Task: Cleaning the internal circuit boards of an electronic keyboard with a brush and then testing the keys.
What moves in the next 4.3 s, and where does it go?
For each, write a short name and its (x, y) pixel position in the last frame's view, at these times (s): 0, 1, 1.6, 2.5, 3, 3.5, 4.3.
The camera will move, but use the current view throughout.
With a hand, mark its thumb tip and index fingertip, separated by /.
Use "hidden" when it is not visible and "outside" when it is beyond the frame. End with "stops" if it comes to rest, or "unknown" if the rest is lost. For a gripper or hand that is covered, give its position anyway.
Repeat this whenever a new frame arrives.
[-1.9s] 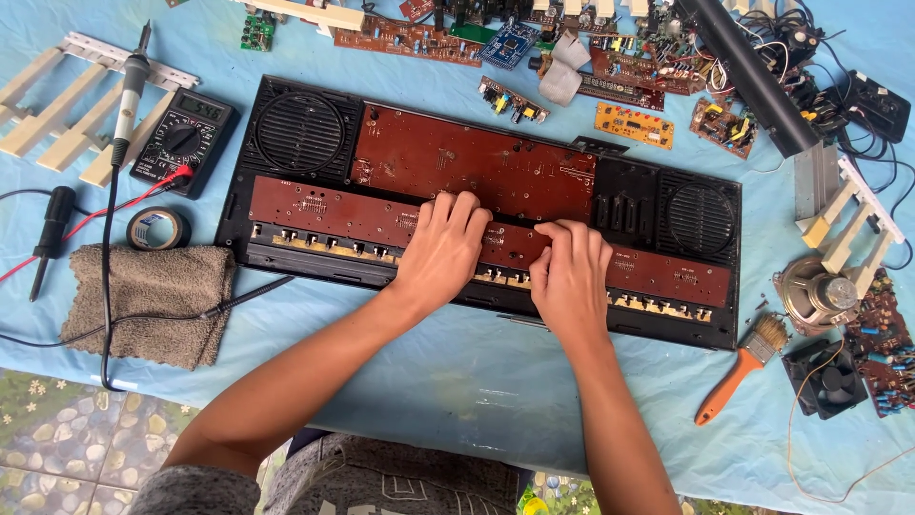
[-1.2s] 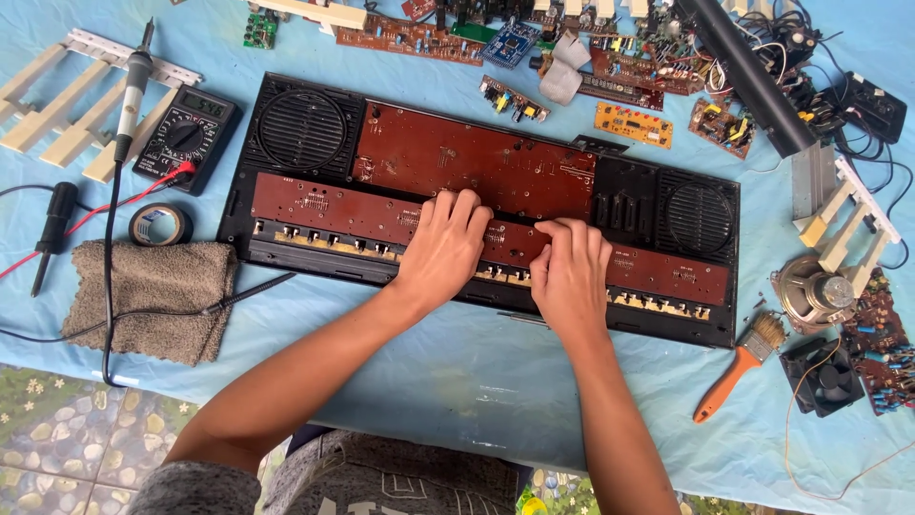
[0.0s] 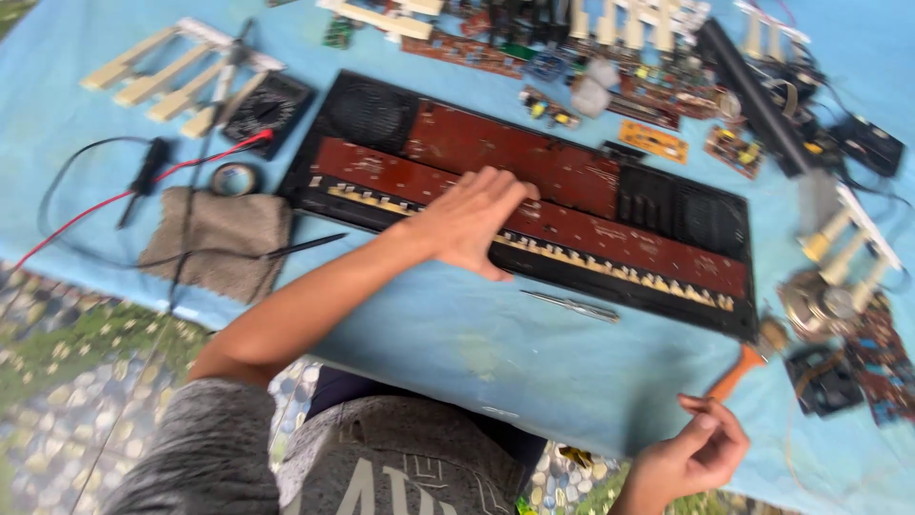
black electronic keyboard with yellowed keys: (523, 203) (554, 89) (607, 93) (531, 192) (536, 177) (542, 176) (525, 169)
left hand: (506, 282)/(531, 196) (597, 17)/outside (489, 37)/(574, 5) (553, 279)/(508, 314) (570, 256)/(549, 259) (487, 298)/(503, 260) (424, 241)/(418, 214)
right hand: (715, 415)/(711, 410) (685, 294)/(674, 271) (709, 265)/(664, 255) (773, 285)/(767, 313) (615, 295)/(646, 238) (645, 282)/(635, 263) (673, 298)/(764, 286)

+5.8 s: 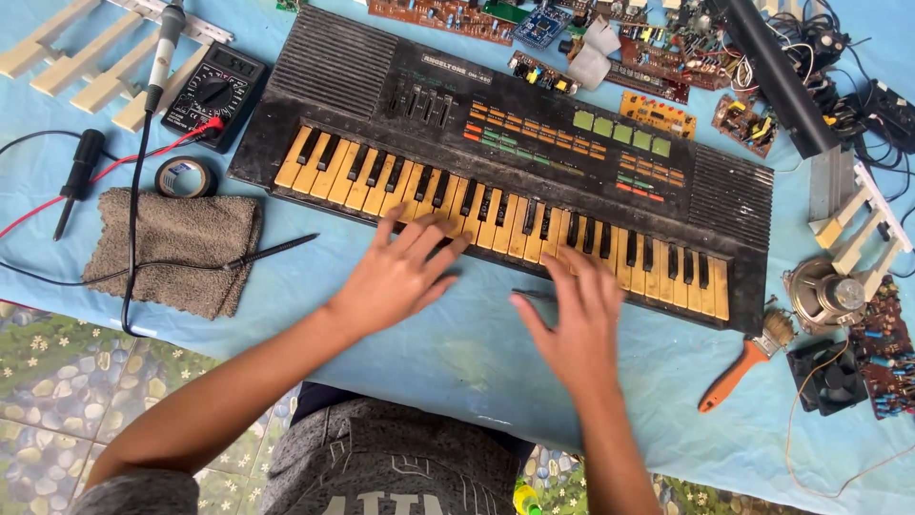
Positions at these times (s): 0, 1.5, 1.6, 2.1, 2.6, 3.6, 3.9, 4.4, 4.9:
left hand: (452, 272)/(461, 246) (448, 256)/(456, 217) (435, 245)/(434, 202) (424, 243)/(417, 200) (415, 237)/(411, 197) (411, 235)/(409, 198) (409, 237)/(408, 201) (387, 223)/(342, 158) (340, 207)/(268, 155)
right hand: (516, 293)/(543, 254) (501, 283)/(529, 250) (509, 282)/(536, 251) (555, 273)/(573, 262) (560, 282)/(595, 256) (604, 312)/(679, 289) (607, 314)/(685, 295) (630, 324)/(703, 295) (638, 342)/(662, 325)

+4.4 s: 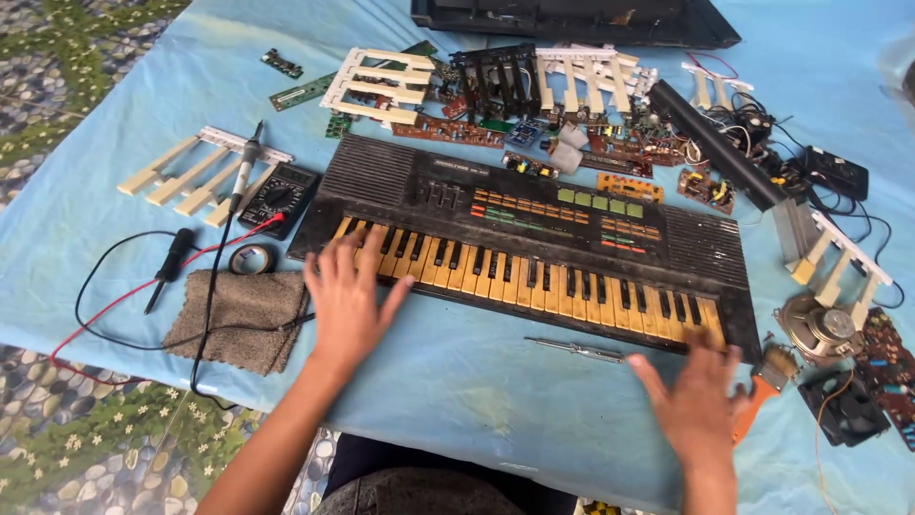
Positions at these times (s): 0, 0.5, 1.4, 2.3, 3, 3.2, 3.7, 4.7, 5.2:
left hand: (412, 278)/(377, 229) (374, 269)/(318, 233) (504, 308)/(432, 286) (376, 286)/(318, 226) (348, 271)/(302, 230) (334, 265)/(301, 228) (312, 264)/(296, 229) (372, 286)/(365, 262) (385, 291)/(381, 267)
right hand: (633, 355)/(696, 327) (643, 372)/(663, 356) (667, 388)/(672, 372) (619, 331)/(680, 315) (370, 339)/(447, 278) (346, 324)/(419, 272) (345, 315)/(384, 255) (640, 344)/(675, 305) (623, 341)/(671, 308)

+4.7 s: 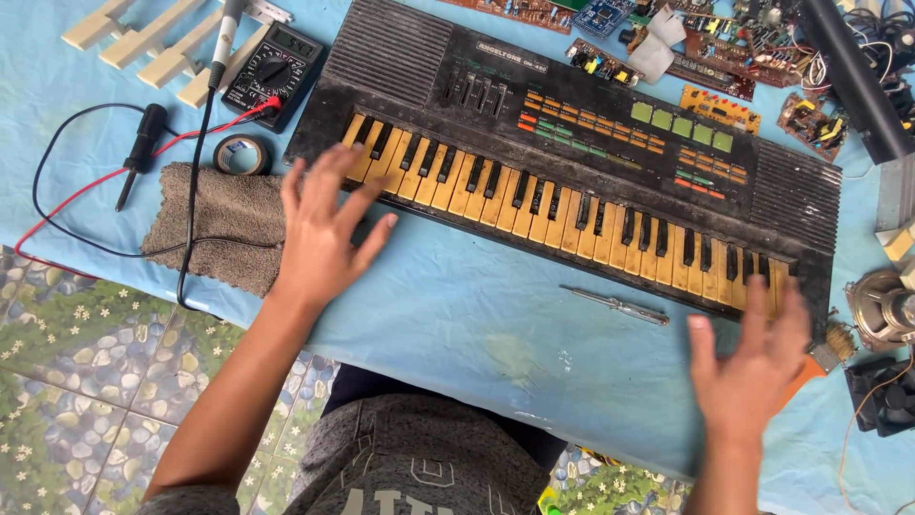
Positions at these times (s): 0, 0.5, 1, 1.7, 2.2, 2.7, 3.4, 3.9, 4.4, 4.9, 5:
left hand: (391, 212)/(384, 180) (407, 218)/(403, 188) (416, 222)/(403, 180) (407, 194)/(388, 178) (408, 191)/(387, 181) (410, 196)/(388, 177) (452, 242)/(445, 194) (485, 266)/(487, 196) (475, 266)/(483, 197) (476, 266)/(487, 205) (486, 270)/(494, 210)
right hand: (697, 314)/(755, 276) (679, 309)/(747, 278) (680, 307)/(744, 278) (684, 310)/(745, 281) (686, 310)/(744, 279) (666, 306)/(707, 279) (635, 310)/(662, 277) (524, 304)/(575, 240) (512, 323)/(580, 243) (507, 327)/(574, 238) (499, 320)/(570, 233)

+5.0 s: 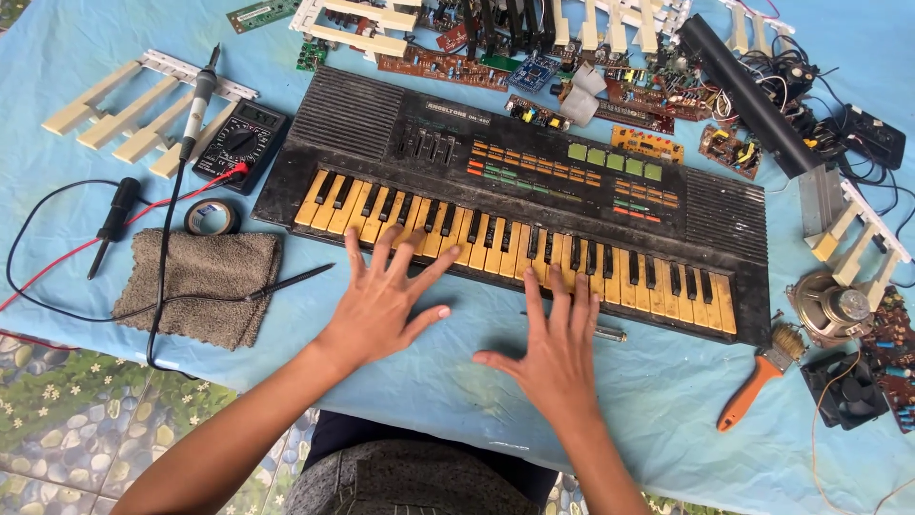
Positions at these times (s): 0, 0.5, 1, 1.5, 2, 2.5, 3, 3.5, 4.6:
left hand: (450, 309)/(453, 252) (471, 309)/(494, 262) (475, 316)/(473, 253) (474, 333)/(461, 249) (399, 250)/(383, 220) (398, 262)/(371, 213) (414, 266)/(391, 228) (411, 267)/(391, 214) (413, 277)/(402, 213)
right hand: (468, 356)/(525, 267) (449, 336)/(493, 264) (533, 338)/(565, 280) (574, 324)/(604, 279) (621, 311)/(647, 280) (625, 314)/(650, 293) (619, 305)/(653, 282) (593, 308)/(635, 270) (586, 319)/(632, 281)

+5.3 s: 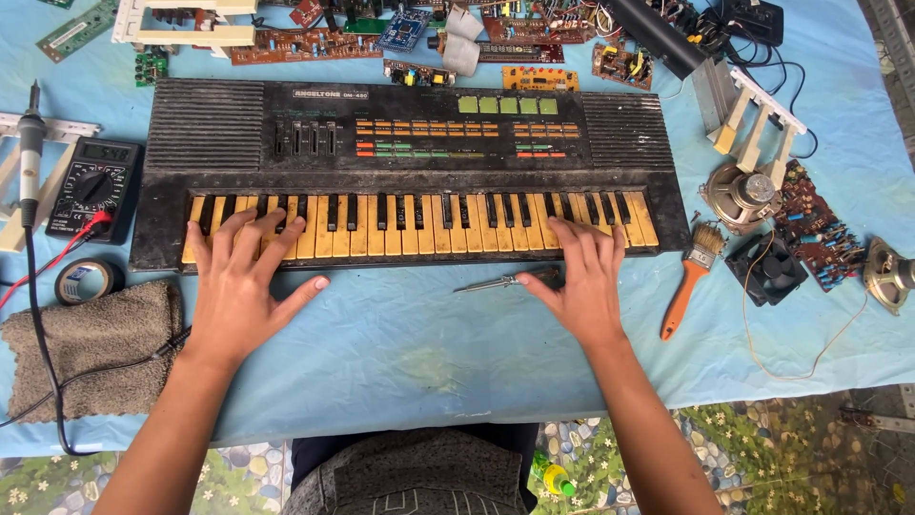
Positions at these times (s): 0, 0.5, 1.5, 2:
left hand: (325, 279)/(304, 223) (334, 280)/(305, 217) (309, 260)/(275, 211) (244, 230)/(180, 191)
right hand: (513, 275)/(547, 223) (513, 270)/(557, 210) (595, 239)/(616, 219) (617, 231)/(653, 213)

